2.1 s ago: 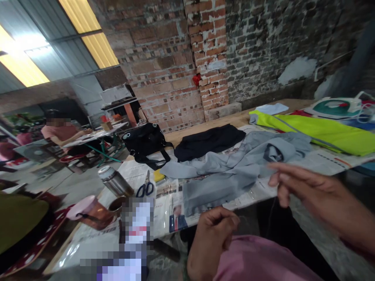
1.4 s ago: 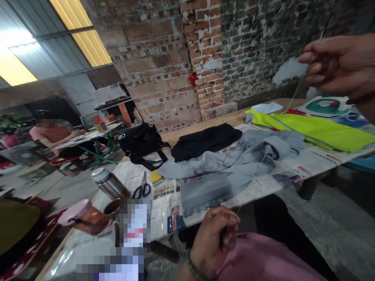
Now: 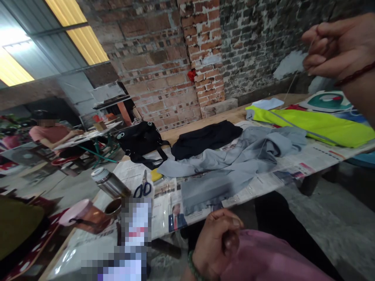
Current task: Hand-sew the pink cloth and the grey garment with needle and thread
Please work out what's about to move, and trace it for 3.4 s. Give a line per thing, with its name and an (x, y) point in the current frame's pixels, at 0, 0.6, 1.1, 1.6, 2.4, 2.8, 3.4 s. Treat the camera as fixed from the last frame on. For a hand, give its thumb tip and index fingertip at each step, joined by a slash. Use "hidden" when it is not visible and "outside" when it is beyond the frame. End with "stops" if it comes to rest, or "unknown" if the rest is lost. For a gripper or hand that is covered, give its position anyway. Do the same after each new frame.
grey garment: (237, 160) (237, 160) (232, 157) stops
needle and thread: (285, 105) (242, 162) hidden hidden hidden hidden hidden
left hand: (238, 225)/(237, 227) (211, 206)/(214, 218) (216, 176)/(220, 167) (224, 170)/(229, 167) (227, 172)/(230, 175) (224, 173)/(231, 171) (226, 174)/(231, 176)
right hand: (317, 37)/(305, 41) (260, 134)/(257, 137) (234, 175)/(233, 181) (233, 174)/(232, 180) (233, 172)/(230, 173) (238, 160)/(235, 159) (233, 164)/(235, 169)

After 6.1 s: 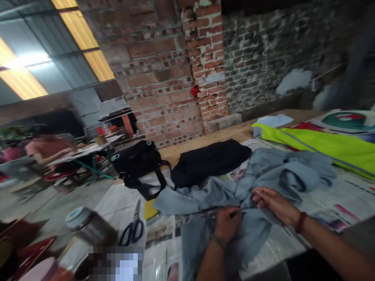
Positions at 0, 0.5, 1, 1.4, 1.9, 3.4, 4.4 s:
needle and thread: hidden (250, 174) (256, 161) (266, 151) hidden hidden hidden
left hand: (240, 215)/(245, 213) (237, 211)/(239, 209) (238, 208)/(239, 211) (238, 207)/(239, 211) (234, 210)/(238, 208) (235, 208)/(242, 209) (235, 205)/(235, 215)
right hand: (256, 191)/(254, 193) (254, 166)/(252, 164) (269, 139)/(267, 136) (284, 125)/(281, 123) (250, 191)/(243, 193) (241, 196)/(230, 190) (247, 217)/(236, 199)

